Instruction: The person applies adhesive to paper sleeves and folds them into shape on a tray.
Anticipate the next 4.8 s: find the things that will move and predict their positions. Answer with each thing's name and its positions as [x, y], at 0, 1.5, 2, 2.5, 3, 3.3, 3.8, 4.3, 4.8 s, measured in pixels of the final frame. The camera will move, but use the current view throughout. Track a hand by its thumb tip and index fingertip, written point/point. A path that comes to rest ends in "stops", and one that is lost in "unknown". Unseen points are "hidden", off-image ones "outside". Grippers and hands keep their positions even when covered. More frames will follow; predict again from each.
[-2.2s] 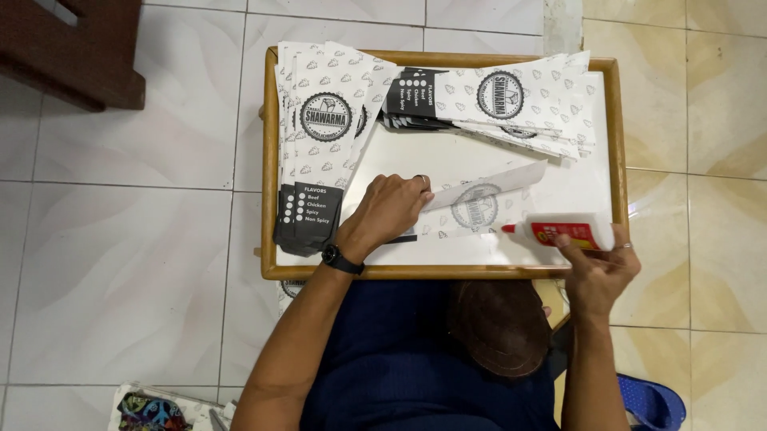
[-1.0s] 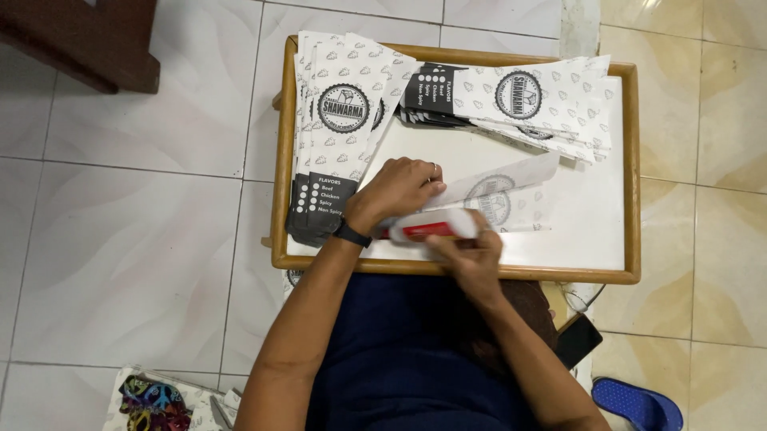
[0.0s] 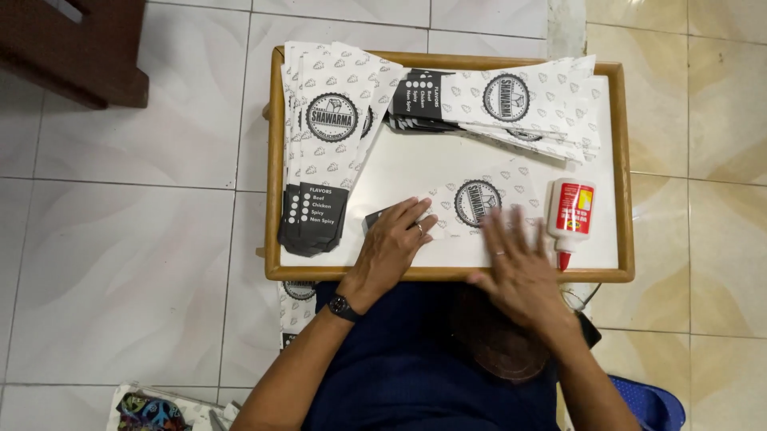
white glue bottle with red label: [572, 217] [572, 217] [572, 217] [592, 215] [591, 221] [607, 220] [604, 221] [496, 224] [421, 229]
printed shawarma paper sleeve: [461, 206] [358, 121] [327, 143] stops
printed shawarma paper sleeve: [491, 97] [488, 101] [473, 193] stops
left hand: [432, 236]/[435, 219] [293, 189]/[293, 154] [380, 195]/[342, 166] [427, 218]/[433, 205] [417, 197]/[415, 210] [425, 191]/[418, 204] [422, 190]/[415, 202] [424, 188]/[423, 191] [425, 196]/[424, 196]
right hand: [464, 272]/[482, 216] [502, 140]/[498, 118] [490, 222]/[481, 215] [572, 220]/[590, 216] [581, 222]/[607, 221] [598, 221]/[625, 225] [598, 221]/[622, 229] [484, 232]/[509, 216] [414, 241]/[433, 212]

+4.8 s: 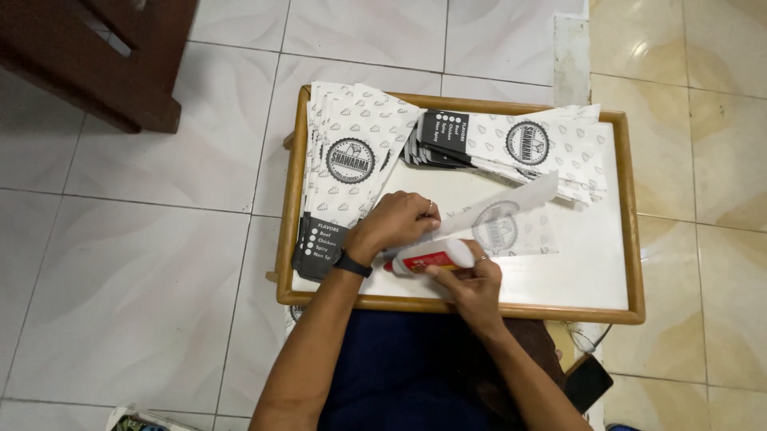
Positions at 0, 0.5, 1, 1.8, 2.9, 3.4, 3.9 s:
white glue bottle with red label: [431, 259] [595, 239] [589, 233] stops
printed shawarma paper sleeve: [482, 225] [478, 227] [476, 226] [495, 229] [466, 237] [461, 266] [459, 262]
left hand: [435, 226]/[435, 227] [440, 252]/[433, 256] [440, 258]/[441, 256] [414, 286]/[421, 257] [446, 312]/[445, 271] [444, 319]/[444, 268] [422, 272]/[415, 259]
right hand: [423, 270]/[443, 243] [606, 227]/[617, 224] [499, 262]/[496, 254] [512, 277]/[516, 244] [541, 269]/[558, 241] [543, 178]/[546, 158] [515, 174]/[510, 161]

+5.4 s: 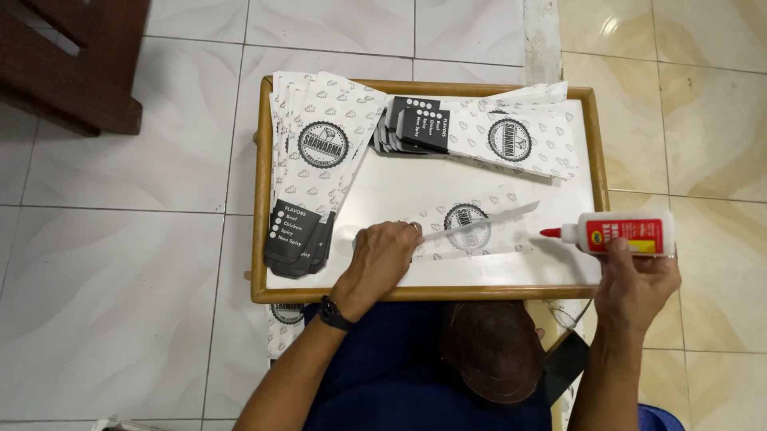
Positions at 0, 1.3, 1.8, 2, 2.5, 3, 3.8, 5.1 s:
white glue bottle with red label: [618, 235] [513, 251] [410, 256] [433, 252] [564, 225] stops
printed shawarma paper sleeve: [453, 230] [455, 224] [458, 224] [458, 221] [453, 231] [452, 230] [451, 236] [313, 136]
printed shawarma paper sleeve: [495, 138] [495, 138] [495, 138] [495, 138] [495, 138] [495, 138] [495, 138] [461, 194]
left hand: [418, 236]/[409, 248] [416, 221]/[412, 225] [417, 219]/[411, 223] [418, 225]/[408, 226] [407, 257]/[425, 254] [418, 283]/[424, 259] [412, 270]/[411, 257] [279, 193]/[284, 160]
right hand: [614, 234]/[623, 234] [506, 260]/[532, 245] [407, 266]/[421, 248] [432, 262]/[444, 247] [575, 215]/[595, 202] [467, 303]/[467, 247] [508, 285]/[522, 238] [485, 220]/[469, 205]

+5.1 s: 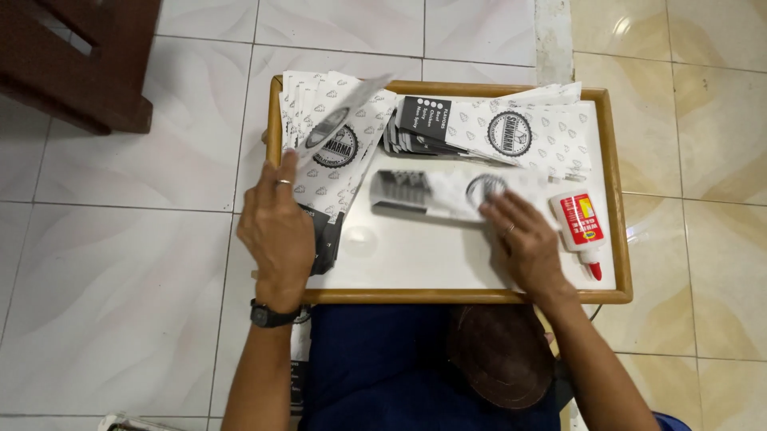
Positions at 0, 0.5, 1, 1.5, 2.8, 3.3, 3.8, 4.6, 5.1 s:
white glue bottle with red label: [580, 226] [580, 221] [637, 237] [586, 254] [470, 252] [419, 249] [581, 233] [587, 227] [587, 227]
printed shawarma paper sleeve: [321, 135] [328, 160] stops
printed shawarma paper sleeve: [470, 195] [463, 226] [468, 223] [471, 225] [471, 214] [471, 218] [468, 226] stops
left hand: [286, 192]/[292, 159] [411, 248]/[420, 234] [411, 241]/[425, 242] [424, 218]/[410, 230] [421, 211]/[420, 214] [421, 214]/[422, 212] [423, 254]/[420, 257] [415, 255]/[411, 255] [415, 262]/[415, 255]
right hand: [493, 222]/[478, 207] [580, 229]/[616, 204] [638, 246]/[664, 236] [589, 262]/[613, 260] [472, 259]/[491, 242] [427, 262]/[438, 241] [597, 220]/[608, 218] [500, 251]/[497, 247] [498, 247]/[498, 246]

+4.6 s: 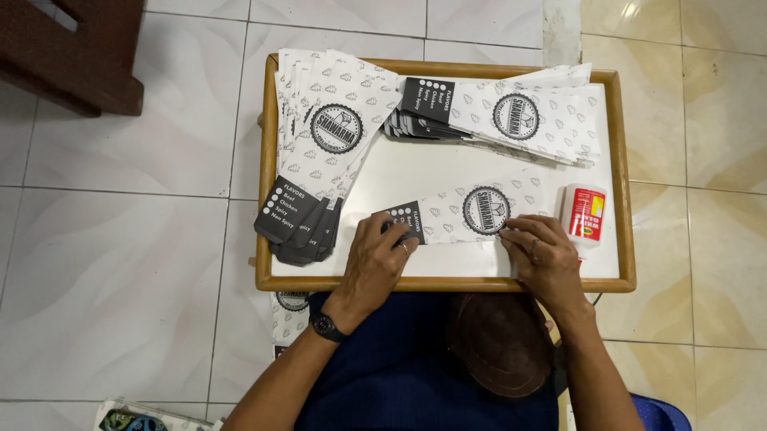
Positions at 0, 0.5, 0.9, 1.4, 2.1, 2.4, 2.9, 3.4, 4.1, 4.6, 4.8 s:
printed shawarma paper sleeve: [470, 213] [470, 212] [470, 211] [472, 213] [470, 214] [470, 214] [469, 212] [467, 216] [468, 249] [365, 177] [308, 150]
printed shawarma paper sleeve: [500, 114] [500, 114] [500, 114] [500, 114] [500, 114] [500, 114] [500, 114] [500, 114] [500, 114] [500, 114] [506, 132]
left hand: [415, 242]/[411, 242] [416, 249]/[416, 242] [432, 266]/[425, 242] [427, 271]/[424, 244] [423, 240]/[416, 205] [423, 240]/[415, 206] [387, 241]/[392, 203] [473, 284]/[437, 215] [417, 270]/[432, 255] [329, 222]/[312, 197] [283, 188]/[267, 173]
right hand: [503, 238]/[500, 234] [501, 234]/[501, 233] [529, 226]/[526, 226] [518, 271]/[544, 227] [508, 199]/[528, 174] [467, 227]/[490, 185] [475, 230]/[501, 180] [483, 228]/[507, 179] [550, 210]/[546, 200] [536, 161]/[534, 128] [522, 158]/[518, 127]

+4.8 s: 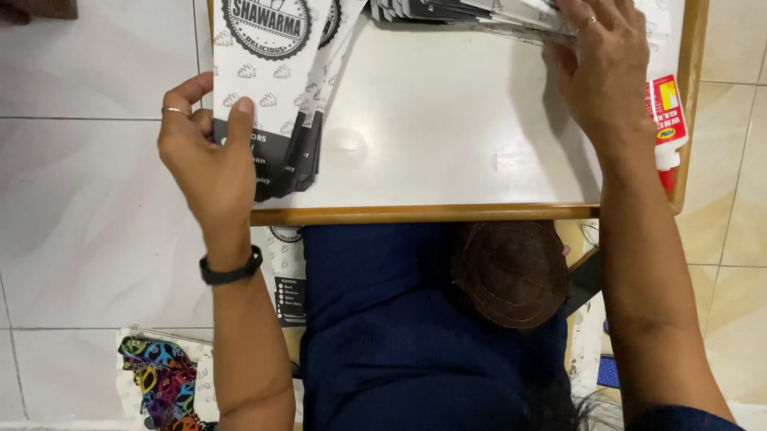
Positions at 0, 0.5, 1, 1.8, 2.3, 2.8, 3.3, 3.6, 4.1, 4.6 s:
printed shawarma paper sleeve: [326, 42] [300, 71] [274, 101] [300, 76] [319, 58] outside stops
printed shawarma paper sleeve: [266, 46] [245, 85] [230, 92] [277, 105] [274, 18] [269, 51] [250, 3] [271, 28] [293, 43] [293, 43]
printed shawarma paper sleeve: [539, 7] [494, 111] [516, 124] [518, 124] [517, 126] [517, 126] [517, 126] [517, 126] [514, 125] [504, 116]
left hand: [239, 101]/[215, 81] [323, 102]/[322, 84] [259, 131]/[250, 83] [317, 127]/[255, 30] [309, 25]/outside [269, 59]/outside outside [269, 41]/outside [402, 121]/[408, 121] [414, 149]/[424, 143]
right hand: [556, 46]/outside [531, 163]/[509, 147] [560, 159]/[543, 140] [566, 155]/[546, 141] [565, 154]/[546, 141] [564, 154]/[546, 140] [563, 154]/[545, 140] [562, 152]/[544, 141] [555, 156]/[537, 142] [557, 163]/[558, 148]

